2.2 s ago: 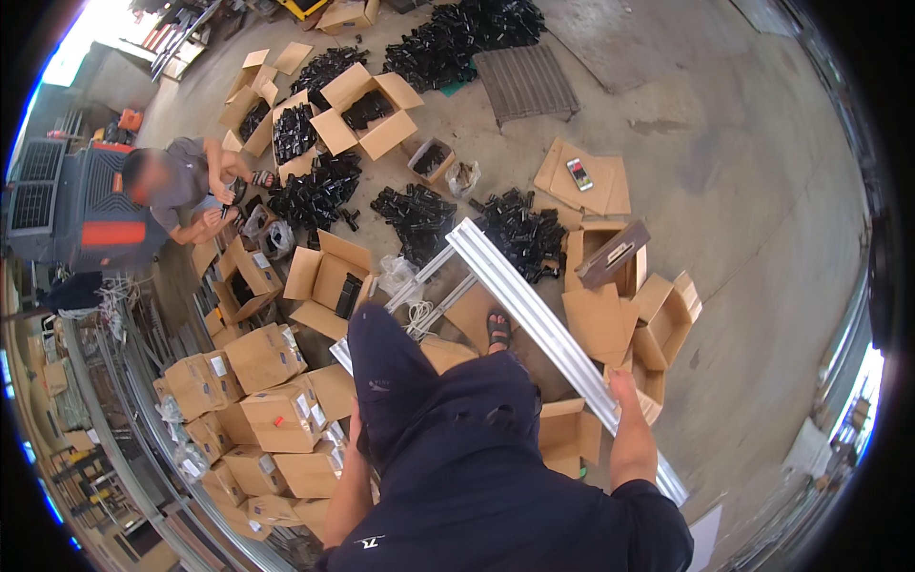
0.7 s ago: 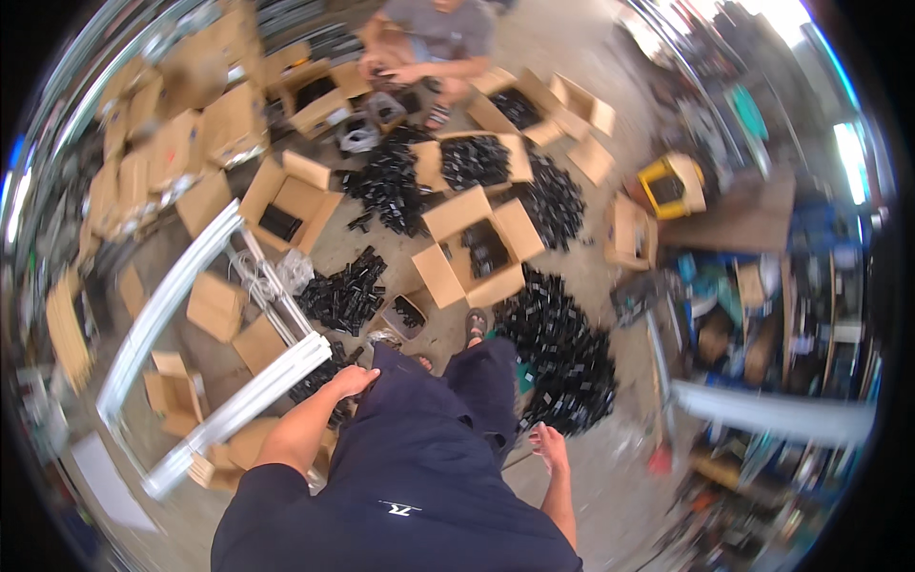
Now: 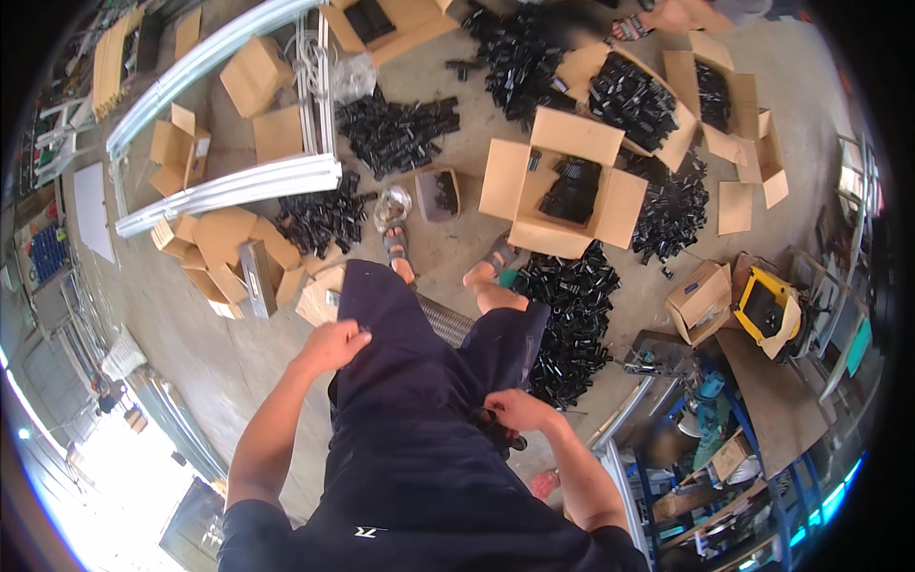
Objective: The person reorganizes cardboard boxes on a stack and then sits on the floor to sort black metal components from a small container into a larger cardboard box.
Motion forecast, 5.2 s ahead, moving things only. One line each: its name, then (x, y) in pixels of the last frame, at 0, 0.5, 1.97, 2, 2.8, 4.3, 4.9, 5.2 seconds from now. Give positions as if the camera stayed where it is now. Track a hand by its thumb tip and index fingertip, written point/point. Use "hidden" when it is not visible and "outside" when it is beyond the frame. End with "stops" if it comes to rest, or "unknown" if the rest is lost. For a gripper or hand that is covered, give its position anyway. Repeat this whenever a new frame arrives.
black metal pipe clamp: hidden hidden (533, 162) (533, 162) (532, 149) (430, 229) (429, 218) (435, 222)
left hand: (369, 336)/(354, 342) (405, 208)/(397, 207) (428, 276)/(433, 247) (430, 276)/(434, 247) (429, 266)/(433, 237) (431, 230)/(436, 225) (426, 220)/(430, 211) (437, 232)/(442, 218)
right hand: (480, 411)/(489, 415) (455, 251)/(459, 247) (552, 165)/(554, 170) (549, 167)/(553, 171) (530, 156)/(535, 163) (441, 238)/(434, 232) (443, 232)/(443, 214) (440, 236)/(444, 218)

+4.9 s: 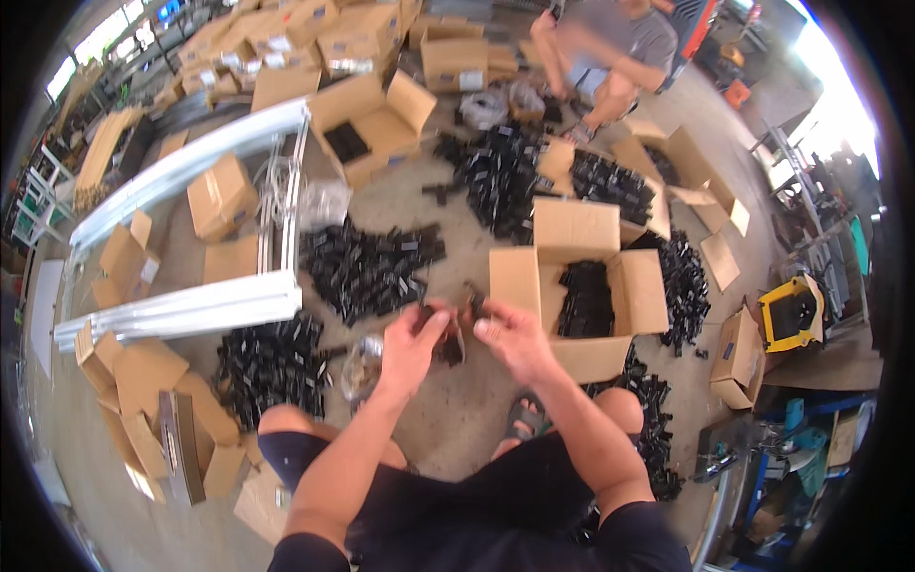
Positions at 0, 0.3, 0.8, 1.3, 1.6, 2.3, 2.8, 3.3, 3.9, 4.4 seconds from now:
black metal pipe clamp: (446, 317) (459, 318) (479, 328) (485, 331) (488, 331) (490, 313) (478, 303) (421, 291) (424, 292) (425, 279)
left hand: (444, 318)/(446, 310) (465, 329)/(468, 314) (483, 352)/(481, 331) (488, 356)/(489, 335) (491, 355)/(491, 338) (490, 339)/(481, 310) (472, 324)/(446, 290) (412, 307)/(399, 285) (425, 303)/(427, 288) (422, 305)/(392, 248)
right hand: (474, 330)/(467, 310) (470, 341)/(472, 310) (483, 346)/(480, 310) (483, 346)/(487, 314) (484, 347)/(489, 316) (498, 310)/(494, 292) (517, 291)/(502, 288) (441, 395)/(424, 390) (504, 203)/(447, 179) (531, 274)/(521, 260)

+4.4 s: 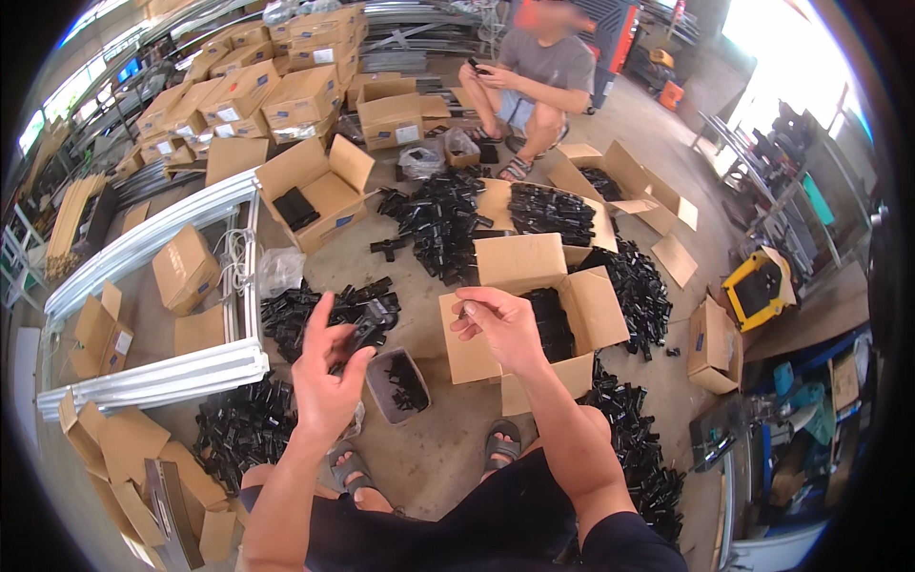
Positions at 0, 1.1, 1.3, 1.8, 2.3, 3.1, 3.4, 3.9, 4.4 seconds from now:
black metal pipe clamp: (367, 325) (416, 344) (416, 346) hidden hidden (312, 294) (261, 307) (307, 325) (345, 297)
left hand: (367, 348)/(333, 299) (405, 362)/(406, 313) (405, 363)/(405, 315) (405, 372)/(414, 323) (406, 372)/(414, 321) (310, 315)/(310, 300) (256, 325)/(259, 309) (298, 342)/(299, 325) (341, 315)/(343, 301)
right hand: (469, 306)/(458, 295) (427, 344)/(418, 335) (430, 348)/(420, 338) (435, 358)/(427, 346) (439, 357)/(430, 348) (420, 367)/(426, 365) (368, 393)/(371, 392) (354, 436)/(355, 432) (351, 375)/(349, 367)

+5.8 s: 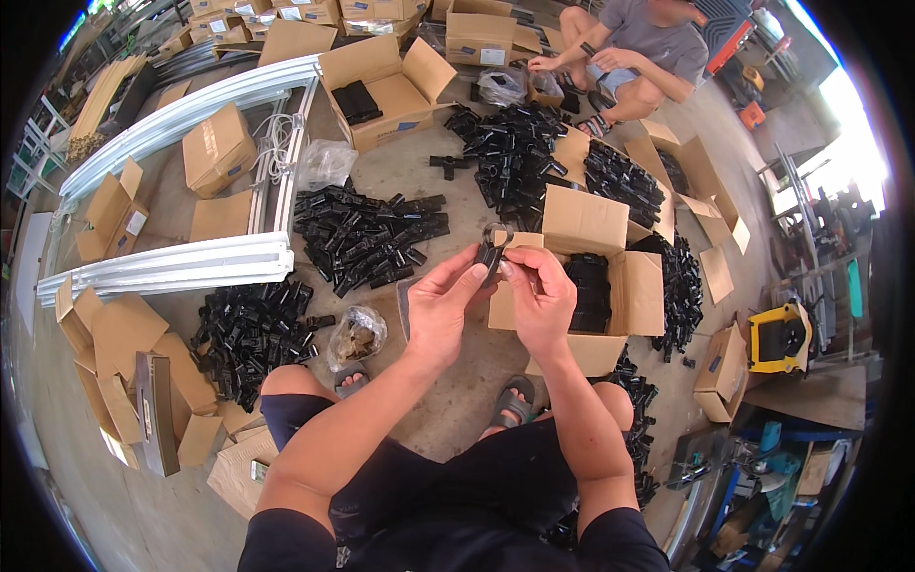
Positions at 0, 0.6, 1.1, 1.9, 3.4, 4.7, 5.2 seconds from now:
right hand: (508, 265)/(509, 254) (511, 260)/(516, 262) (512, 263)/(520, 265) (510, 263)/(518, 270) (513, 261)/(520, 264) (531, 257)/(528, 234) (513, 269)/(518, 265)

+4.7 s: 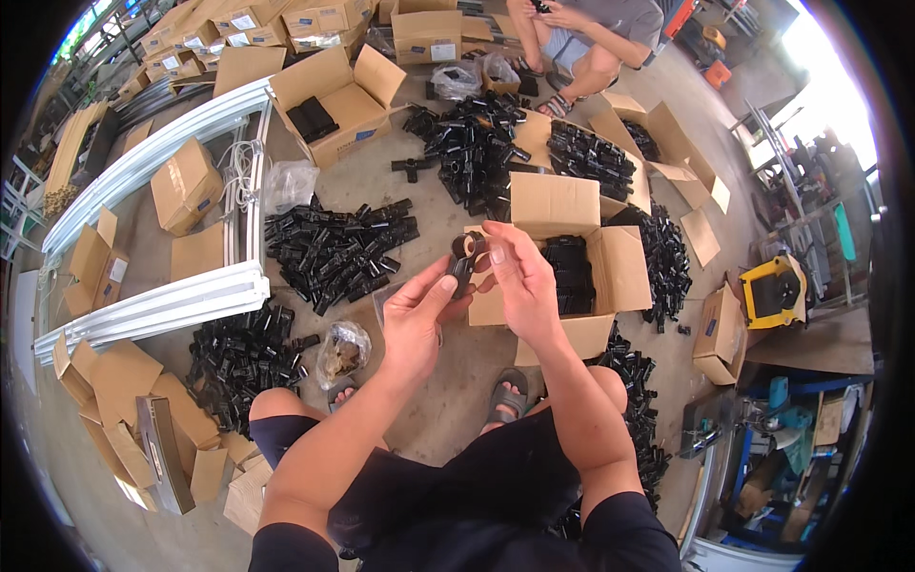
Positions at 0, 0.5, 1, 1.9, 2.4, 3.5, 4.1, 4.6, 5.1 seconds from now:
black metal pipe clamp: (466, 262) (465, 257) (487, 254) hidden hidden hidden hidden hidden hidden
black metal clamp half: hidden hidden hidden hidden hidden hidden (492, 289) (433, 321) (428, 316)
left hand: (447, 279)/(449, 257) (448, 277)/(450, 255) (477, 276)/(476, 252) (471, 272)/(466, 275) (402, 262)/(408, 244) (425, 303)/(431, 296) (490, 305)/(483, 288) (439, 303)/(446, 305) (426, 300)/(438, 308)
right hand: (491, 251)/(486, 228) (475, 266)/(480, 261) (509, 242)/(502, 222) (370, 319)/(365, 300) (448, 279)/(442, 268) (535, 300)/(538, 302) (515, 295)/(506, 294) (534, 244)/(532, 250) (511, 252)/(511, 250)

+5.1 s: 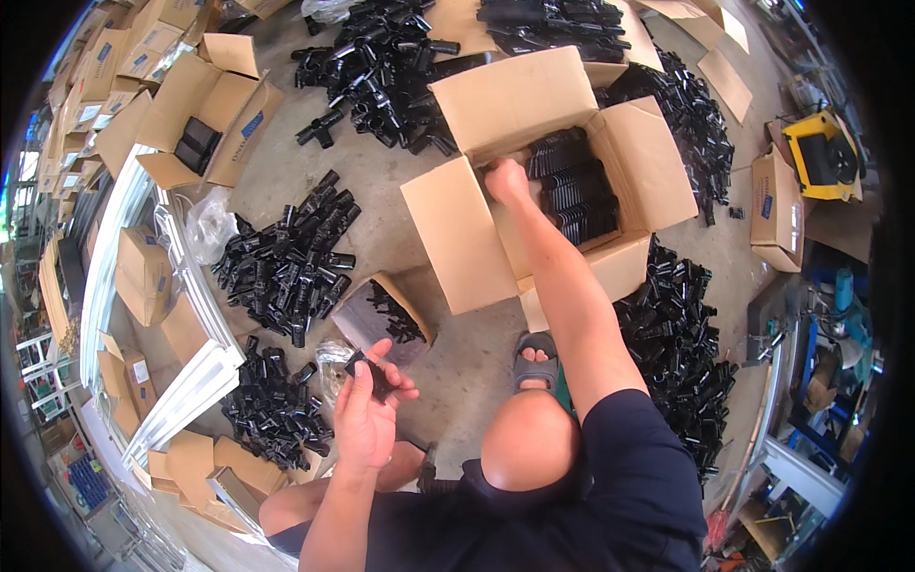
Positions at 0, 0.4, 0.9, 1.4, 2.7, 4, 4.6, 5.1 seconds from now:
black metal clamp half: (370, 376) (361, 376) (375, 400) (319, 436) (343, 459) (349, 469) (359, 461) (328, 467)
black metal clamp half: hidden (519, 202) (408, 403) (334, 473) (354, 455) (359, 467) (361, 451) (328, 459)
left hand: (356, 365)/(386, 348) (340, 374)/(369, 342) (382, 419)/(376, 375) (344, 454)/(311, 417) (365, 461)/(341, 428) (366, 474)/(355, 444) (381, 471)/(353, 442) (351, 481)/(270, 420)
right hand: (490, 175)/(490, 169) (514, 182)/(512, 179) (395, 420)/(392, 373) (344, 490)/(318, 455) (357, 486)/(336, 459) (362, 495)/(335, 473) (360, 478)/(335, 445) (333, 487)/(306, 426)

